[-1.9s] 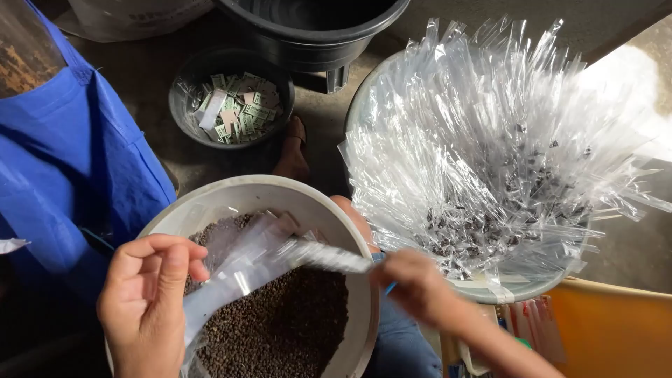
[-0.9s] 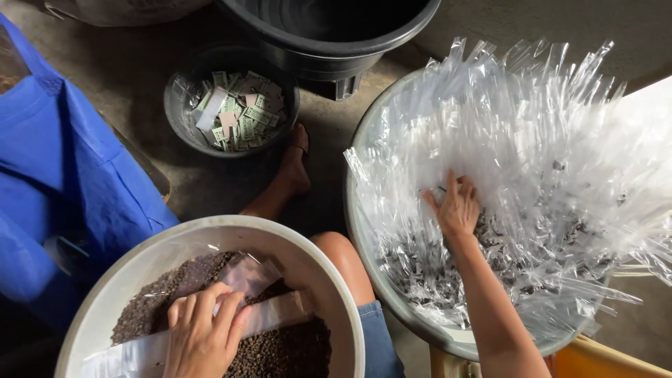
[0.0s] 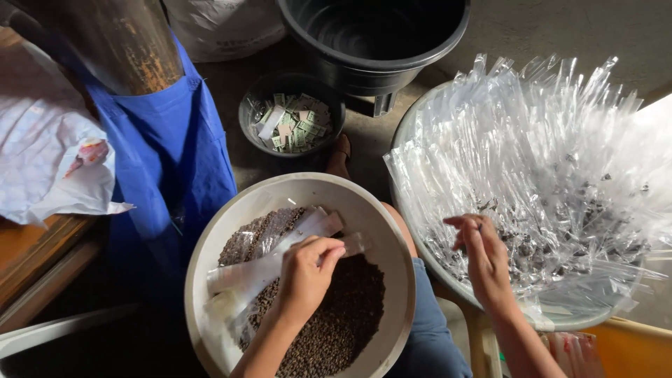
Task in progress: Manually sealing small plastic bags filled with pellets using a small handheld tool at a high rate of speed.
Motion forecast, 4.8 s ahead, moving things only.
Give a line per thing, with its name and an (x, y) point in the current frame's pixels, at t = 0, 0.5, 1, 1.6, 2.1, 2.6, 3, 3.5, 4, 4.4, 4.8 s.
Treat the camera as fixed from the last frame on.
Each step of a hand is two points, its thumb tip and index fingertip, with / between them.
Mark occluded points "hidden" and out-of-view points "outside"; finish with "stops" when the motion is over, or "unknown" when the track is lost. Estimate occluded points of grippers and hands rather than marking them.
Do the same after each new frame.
small blue-handled scoop: (418, 220) (346, 277) (366, 257) (364, 305) (363, 354) (363, 276) (376, 287) (365, 283) (354, 278) (344, 274) (338, 279)
narrow clear plastic bag: (348, 246) (359, 336) (348, 336) (333, 287) (322, 294) (337, 281) (344, 304) (361, 216) hidden hidden hidden
narrow clear plastic bag: hidden hidden hidden hidden hidden hidden hidden hidden (367, 237) (341, 275) (302, 333)
left hand: (340, 251)/(342, 245) (363, 356)/(348, 342) (353, 336)/(329, 333) (349, 297)/(326, 288) (311, 258)/(316, 246) (333, 270)/(326, 266) (346, 298)/(342, 287) (302, 202)/(294, 181) (370, 241)/(372, 241) (355, 332)/(344, 321) (327, 345)/(281, 337)
right hand: (470, 224)/(444, 223) (333, 291)/(325, 292) (363, 245)/(359, 270) (334, 296)/(329, 270) (350, 339)/(336, 335) (342, 275)/(340, 280) (356, 296)/(356, 312) (416, 266)/(409, 259) (487, 219)/(461, 222) (334, 298)/(319, 295) (334, 274)/(335, 289)

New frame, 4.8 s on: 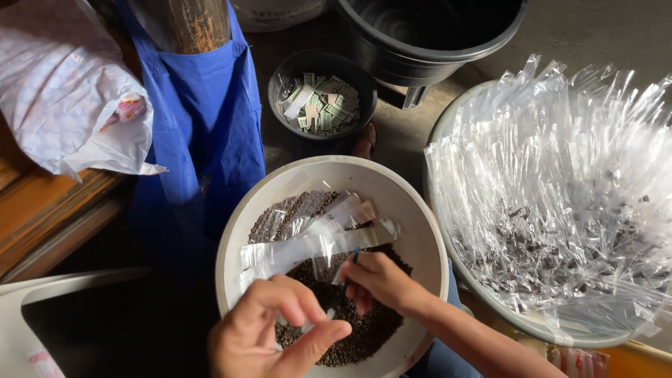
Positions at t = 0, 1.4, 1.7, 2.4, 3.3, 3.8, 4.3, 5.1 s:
small blue-handled scoop: (349, 273) hidden hidden (391, 235) hidden hidden (399, 279) (359, 267)
narrow clear plastic bag: (317, 320) (359, 266) (365, 266) (370, 247) (355, 274) hidden hidden hidden
narrow clear plastic bag: hidden hidden hidden hidden hidden (363, 259) (331, 261) (324, 310)
left hand: (340, 334)/(297, 323) (379, 290)/(382, 243) (376, 303)/(373, 225) (351, 273)/(369, 270) (338, 257)/(344, 264) (359, 282)/(361, 286) (363, 256)/(360, 246) (342, 344)/(304, 331)
right hand: (345, 268)/(345, 283) (390, 246)/(386, 247) (392, 269)/(386, 268) (379, 238)/(363, 233) (356, 279)/(350, 278) (508, 230)/(506, 230) (406, 265)/(390, 241) (356, 261)/(357, 277)

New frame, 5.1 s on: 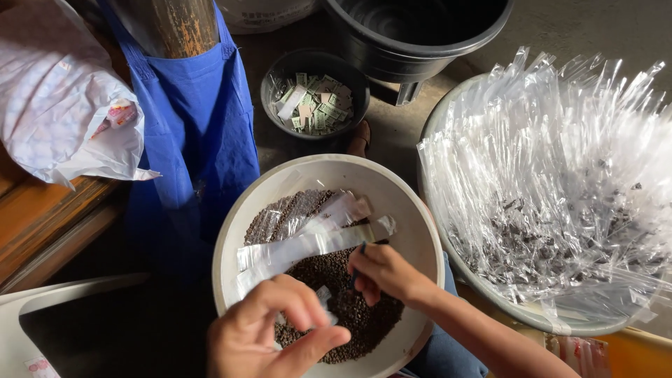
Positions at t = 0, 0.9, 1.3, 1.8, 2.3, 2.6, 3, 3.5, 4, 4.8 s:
small blue-handled scoop: (357, 265) hidden hidden (381, 248) (392, 282) (391, 279) (390, 275) (389, 270) hidden hidden
narrow clear plastic bag: (320, 307) (357, 278) (353, 277) (354, 264) (358, 295) (311, 268) hidden hidden hidden hidden
narrow clear plastic bag: hidden hidden hidden hidden hidden hidden hidden (373, 230) (323, 302) (321, 290)
left hand: (339, 340)/(301, 328) (387, 300)/(369, 261) (319, 243)/(322, 241) (348, 271)/(351, 263) (357, 303)/(357, 290) (258, 231)/(262, 227) (386, 236)/(387, 223) (368, 246)/(371, 236) (256, 368)/(239, 369) (351, 285)/(319, 280)
right hand: (354, 259)/(355, 274) (359, 297)/(346, 271) (376, 304)/(375, 302) (358, 251)/(371, 244) (373, 290)/(370, 298) (357, 314)/(359, 319) (494, 220)/(498, 220) (404, 252)/(386, 238) (343, 280)/(344, 288) (332, 312)/(322, 300)

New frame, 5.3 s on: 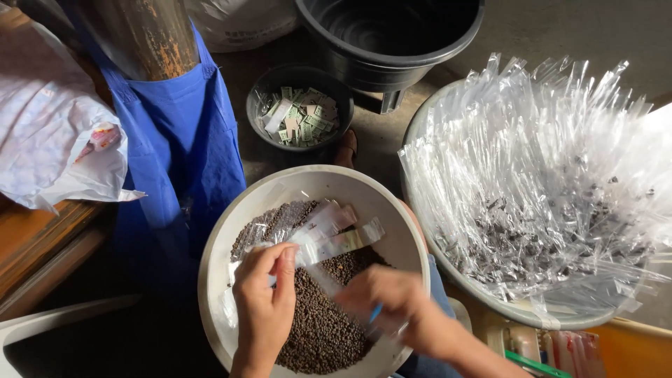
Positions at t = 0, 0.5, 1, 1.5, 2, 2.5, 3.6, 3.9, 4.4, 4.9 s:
small blue-handled scoop: (375, 313) (361, 257) (376, 268) (437, 243) (492, 220) (370, 248) (339, 278) (320, 284) (339, 271) (380, 249)
narrow clear plastic bag: (330, 286) (338, 278) (354, 286) (375, 209) hidden hidden hidden hidden hidden hidden
narrow clear plastic bag: hidden hidden hidden hidden (360, 228) (341, 254) (316, 271) (305, 274) (308, 348) (327, 319)
left hand: (299, 255)/(301, 247) (330, 275)/(328, 274) (351, 305)/(348, 286) (341, 210)/(336, 192) (368, 234)/(367, 228) (345, 271)/(343, 250) (317, 276)/(311, 268) (323, 313)/(319, 295) (317, 356)/(274, 338) (337, 289)/(314, 271)
right hand: (356, 308)/(353, 305) (341, 267)/(350, 264) (357, 284)/(357, 287) (423, 255)/(424, 250) (478, 214)/(458, 218) (377, 249)/(372, 241) (319, 292)/(315, 277) (317, 295)/(313, 294) (333, 263)/(336, 282) (361, 267)/(347, 266)

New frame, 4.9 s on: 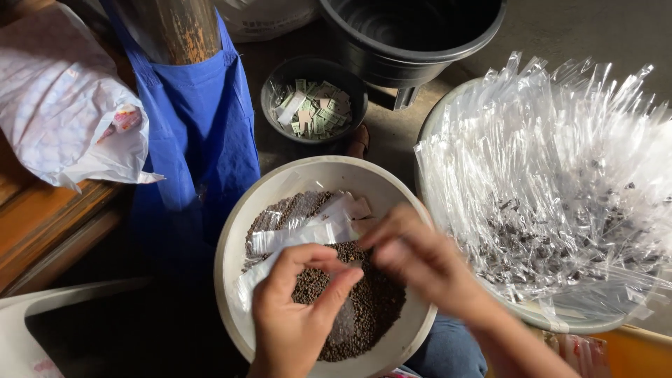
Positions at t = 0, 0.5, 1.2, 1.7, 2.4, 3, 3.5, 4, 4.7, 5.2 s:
small blue-handled scoop: (395, 245) (460, 213) (369, 263) hidden hidden hidden (400, 247) (380, 276) (370, 266) (361, 265)
narrow clear plastic bag: (344, 310) (388, 244) (346, 280) (352, 289) hidden hidden hidden hidden hidden hidden
narrow clear plastic bag: hidden hidden hidden hidden hidden hidden hidden (370, 238) (351, 261) (286, 345)
stack of empty plastic bags: (304, 238) (304, 238) (304, 238) (304, 238) (312, 237) (298, 243) (297, 255) (307, 249) stops
left hand: (355, 281)/(333, 262) (350, 287)/(357, 300) (341, 276)/(335, 269) (364, 304)/(358, 283) (310, 245)/(306, 235) (283, 283)/(275, 247) (332, 243)/(341, 238) (364, 237)/(368, 236) (371, 280)/(373, 268) (300, 366)/(264, 335)
right hand: (380, 260)/(365, 259) (424, 223)/(419, 226) (349, 274)/(356, 273) (367, 284)/(363, 272) (491, 230)/(491, 215) (321, 242)/(314, 216) (390, 242)/(403, 245) (393, 290)/(384, 284) (355, 287)/(340, 251) (353, 273)/(356, 284)

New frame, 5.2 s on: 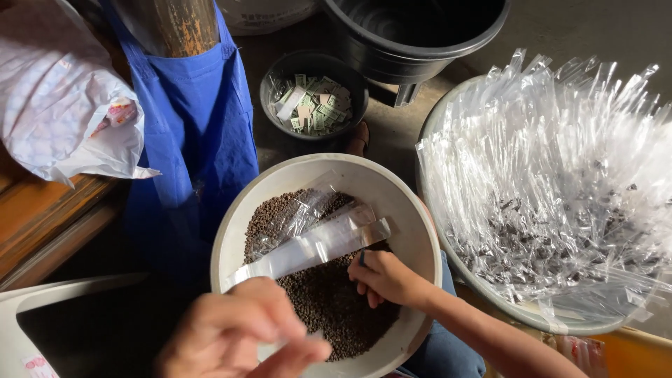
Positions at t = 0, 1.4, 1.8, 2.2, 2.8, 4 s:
small blue-handled scoop: (362, 262) (373, 340) (378, 303) (381, 277) hidden (355, 266)
narrow clear plastic bag: (289, 344) (340, 308) (337, 265) (353, 289) (421, 189) hidden
left hand: (303, 366)/(267, 335) (334, 263)/(338, 245) (337, 262)/(334, 251) (350, 282)/(346, 268) (363, 205)/(357, 195) (299, 361)/(258, 338)
right hand: (354, 271)/(357, 282) (357, 329)/(351, 328) (346, 278)/(348, 274) (367, 288)/(370, 298) (469, 230)/(468, 234) (348, 271)/(351, 284)

